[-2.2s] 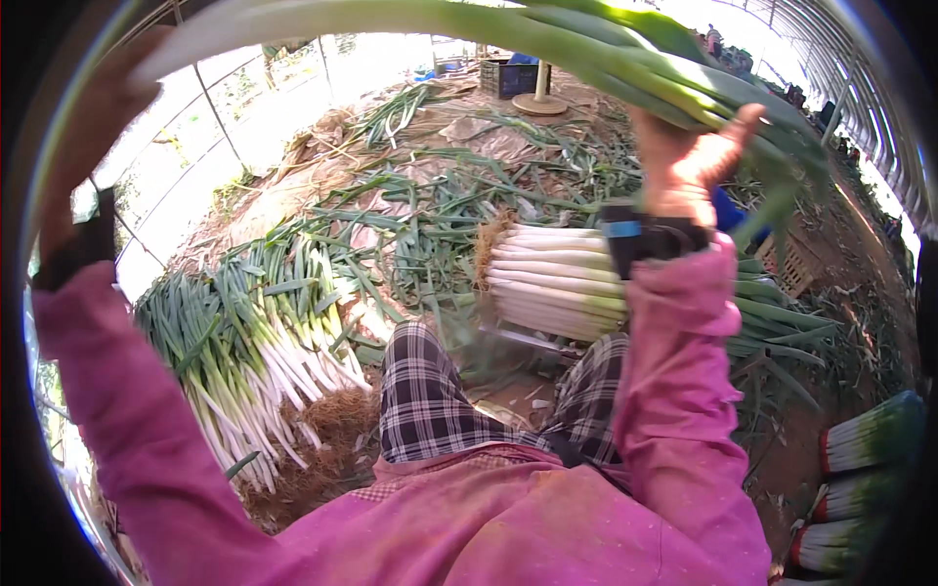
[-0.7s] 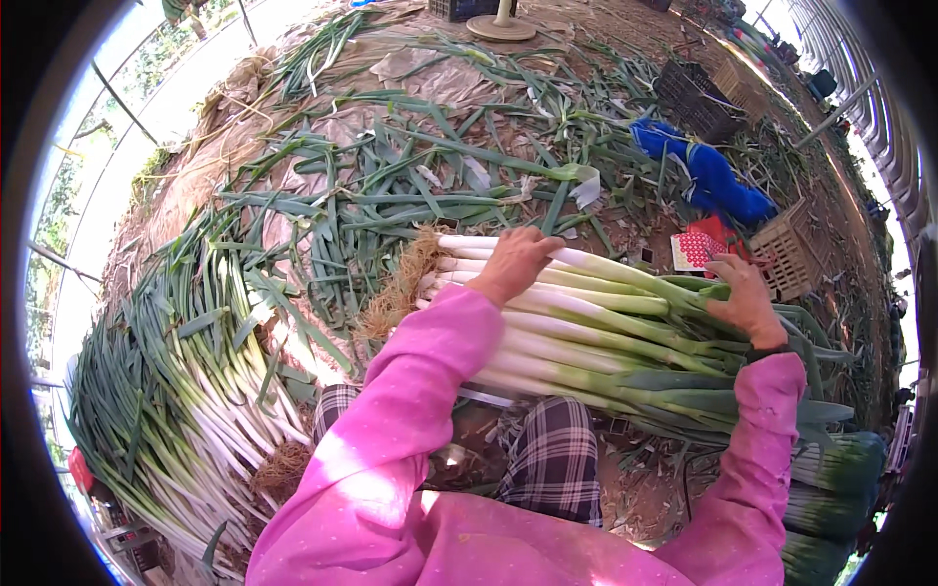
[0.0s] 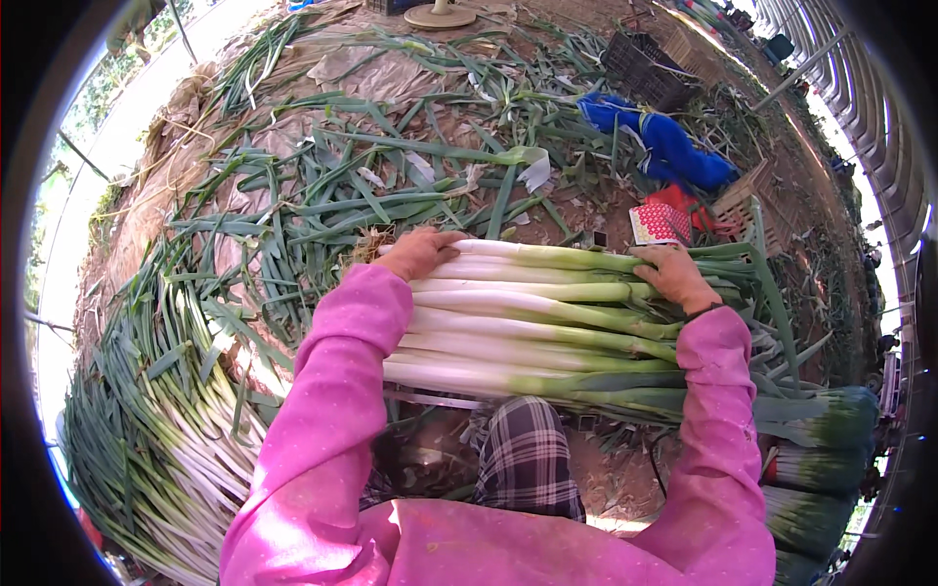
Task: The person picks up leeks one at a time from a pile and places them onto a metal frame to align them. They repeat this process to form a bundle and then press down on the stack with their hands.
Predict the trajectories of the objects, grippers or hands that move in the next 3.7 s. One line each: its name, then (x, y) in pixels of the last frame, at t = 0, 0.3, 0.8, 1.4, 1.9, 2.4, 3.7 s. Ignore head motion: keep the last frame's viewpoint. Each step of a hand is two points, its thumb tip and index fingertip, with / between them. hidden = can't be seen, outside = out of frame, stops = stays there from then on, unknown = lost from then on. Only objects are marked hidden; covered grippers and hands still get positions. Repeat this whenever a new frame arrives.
leek with white stalk and green leaves: (564, 258) (562, 257) (575, 260) (580, 261) (548, 254) stops
left hand: (456, 249)/(463, 232) (445, 250)/(446, 236) (437, 250)/(434, 239) (444, 249)/(440, 236) (443, 245)/(448, 231) (443, 246)/(448, 233) (452, 379)/(459, 353)
right hand: (639, 266)/(635, 249) (625, 267)/(621, 251) (711, 264)/(716, 278) (760, 279)/(781, 268) (611, 272)/(615, 251) (612, 268)/(613, 253) (612, 366)/(628, 346)

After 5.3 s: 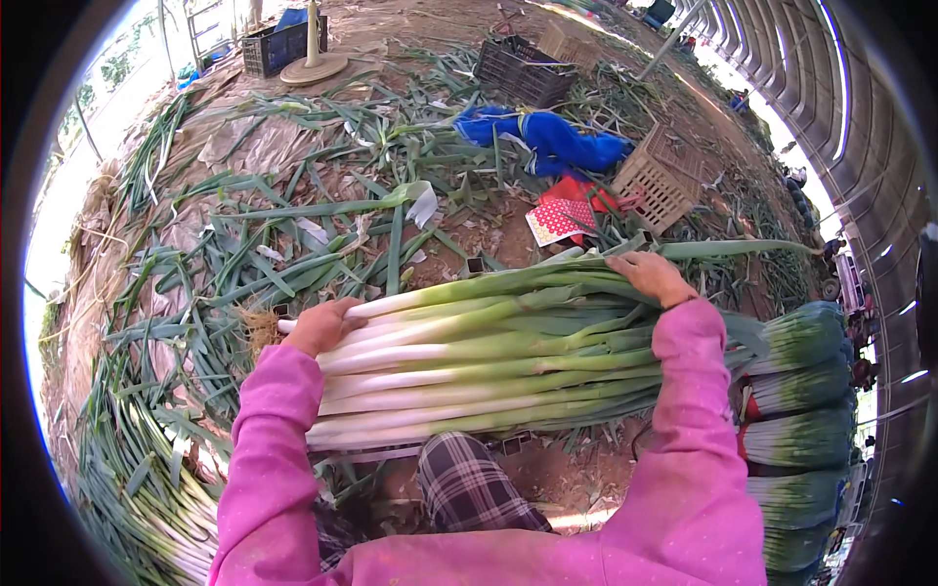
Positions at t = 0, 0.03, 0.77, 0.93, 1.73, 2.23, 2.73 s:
leek with long broad leaves: (491, 286) (487, 285) (462, 286) (451, 287) (441, 288) (446, 293) (452, 306)
left hand: (363, 318)/(357, 302) (359, 319)/(353, 302) (357, 316)/(347, 292) (338, 307)/(334, 285) (362, 368)/(346, 329) (356, 330)/(340, 298) (338, 333)/(329, 294)
right hand: (607, 261)/(618, 259) (605, 261)/(617, 260) (647, 240)/(664, 221) (576, 281)/(566, 265) (513, 311)/(514, 276) (511, 280)/(518, 251) (558, 247)/(549, 236)

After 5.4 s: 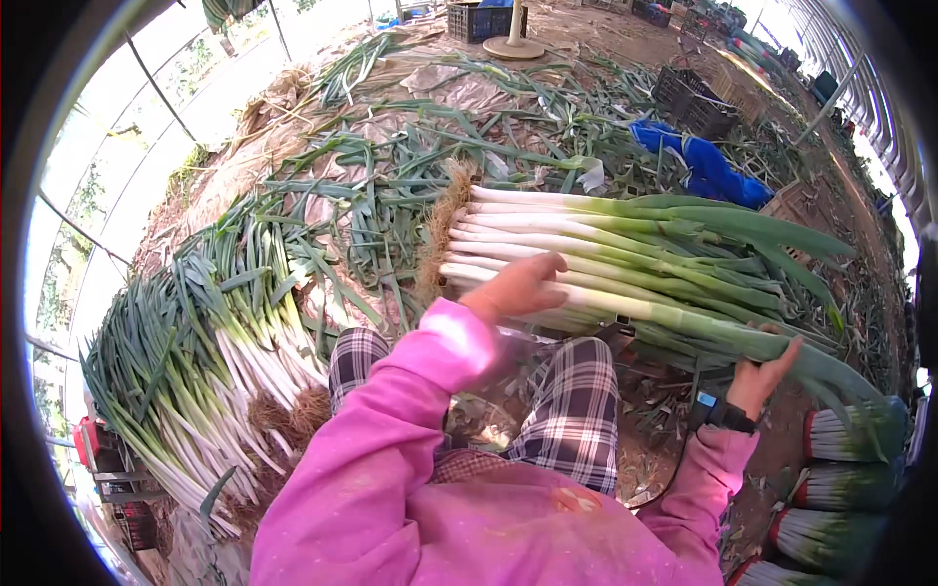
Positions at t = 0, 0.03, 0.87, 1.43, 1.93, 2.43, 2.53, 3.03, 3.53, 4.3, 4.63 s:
leek with white stalk and green leaves: (645, 311) (641, 311) (617, 302) (598, 306) (594, 291) stops
leek with white stalk and green leaves: hidden hidden hidden hidden hidden hidden hidden hidden (235, 345) (131, 230) outside
left hand: (559, 287)/(558, 264) (562, 291)/(560, 269) (544, 295)/(544, 277) (544, 303)/(544, 285) (428, 268)/(422, 262) (272, 373)/(267, 377) (268, 370)/(264, 373) (219, 407)/(216, 410) (281, 381)/(275, 380) (88, 247)/(88, 230) (164, 59)/(196, 10)
right hand: (800, 328)/(783, 312) (797, 332)/(781, 317) (750, 328)/(781, 322) (651, 327)/(653, 306) (673, 324)/(675, 301) (690, 322)/(693, 300) (697, 326)/(699, 304) (692, 321)/(693, 297) (685, 324)/(687, 300) (664, 318)/(668, 295) (647, 314)/(651, 293)

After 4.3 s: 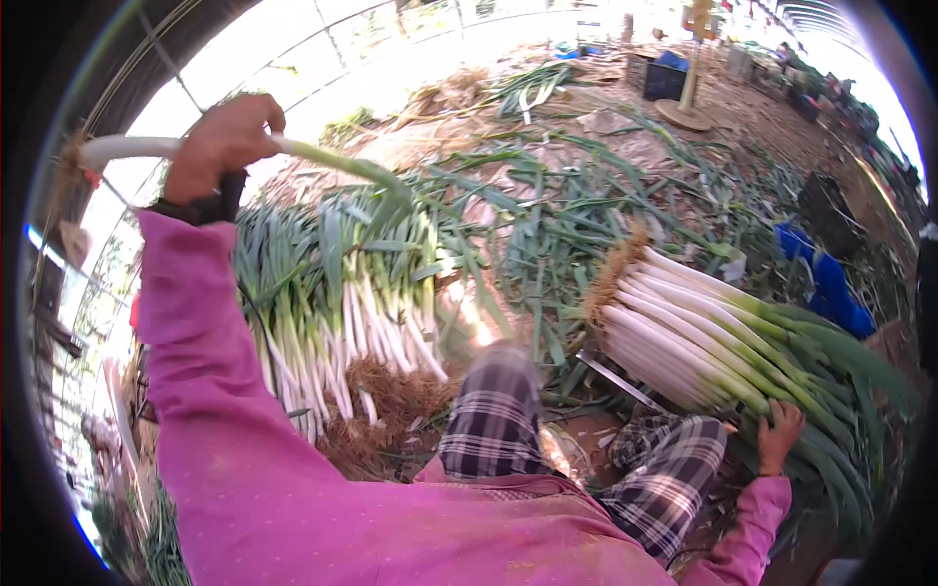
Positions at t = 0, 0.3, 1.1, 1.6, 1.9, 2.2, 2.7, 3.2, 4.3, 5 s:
leek with white stalk and green leaves: (308, 151) (692, 37) (741, 383) (734, 381) (719, 383) (712, 373) stops
left hand: (265, 141)/(270, 126) (513, 7)/outside (711, 371)/(720, 356) (706, 364)/(714, 350) (684, 347)/(694, 328) unknown
right hand: (762, 416)/(773, 396) (752, 408)/(762, 390) (750, 426)/(761, 412) (758, 420)/(772, 397) (752, 413)/(766, 390) (788, 431)/(820, 434) (797, 437)/(819, 452) (749, 377)/(756, 375) (764, 389)/(767, 393) (756, 395)/(759, 398)

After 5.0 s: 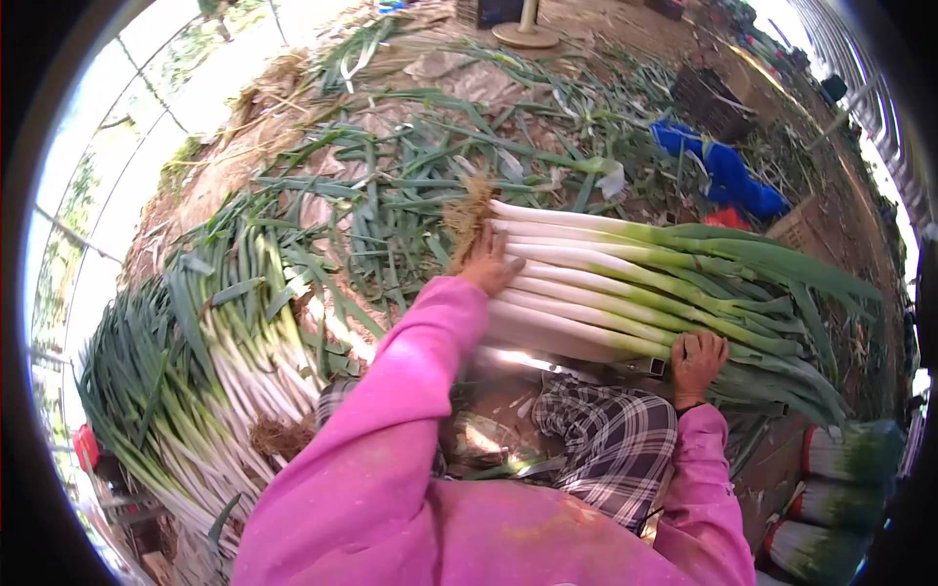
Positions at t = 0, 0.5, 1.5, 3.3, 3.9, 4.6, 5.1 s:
leek with white stalk and green leaves: hidden (218, 349) (208, 364) (830, 32) (654, 300) (635, 294) (640, 272)
left hand: (523, 259)/(498, 225) (303, 351)/(303, 348) (264, 455)/(258, 455) unknown
right hand: (682, 338)/(687, 340) (715, 330)/(721, 331) (723, 323)/(731, 320) (665, 334)/(673, 333) (661, 341)/(669, 342) (683, 338)/(695, 318) (684, 341)/(695, 321)

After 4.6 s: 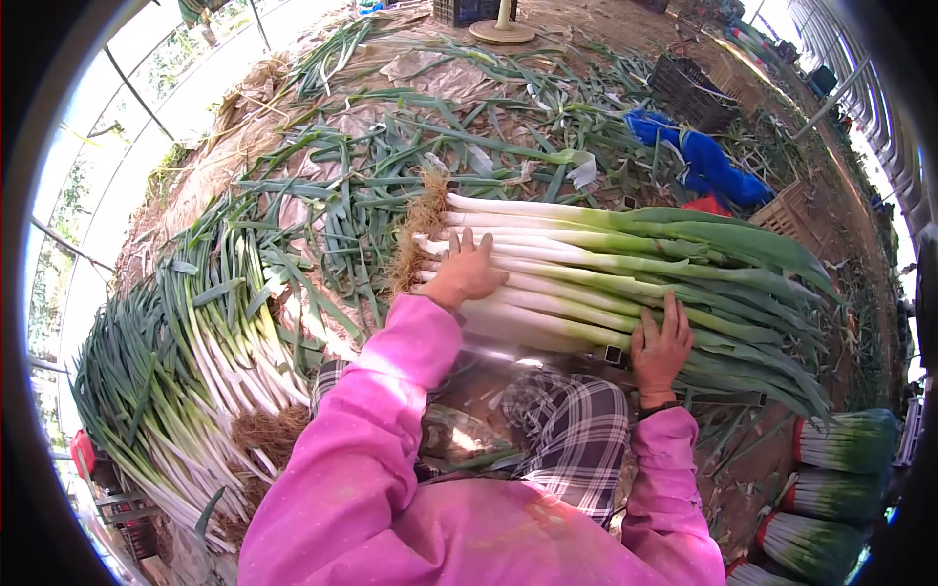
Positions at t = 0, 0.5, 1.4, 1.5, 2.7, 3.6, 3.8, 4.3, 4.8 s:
leek with white stalk and green leaves: (586, 277) (588, 254) (592, 240) (593, 241) (580, 235) stops
left hand: (503, 265)/(490, 229) (532, 230)/(537, 221) (527, 229)/(524, 221) (528, 230)/(525, 223) (527, 195)/(525, 190) (487, 213)/(480, 211) (481, 211)/(476, 210) (477, 213)/(475, 214) (477, 236)/(480, 217)
right hand: (645, 322)/(656, 300) (647, 325)/(657, 304) (643, 326)/(651, 307) (644, 327)/(652, 308) (655, 266)/(652, 253) (660, 237)/(656, 239) (657, 234)/(654, 239) (654, 230)/(654, 235) (644, 261)/(641, 245)

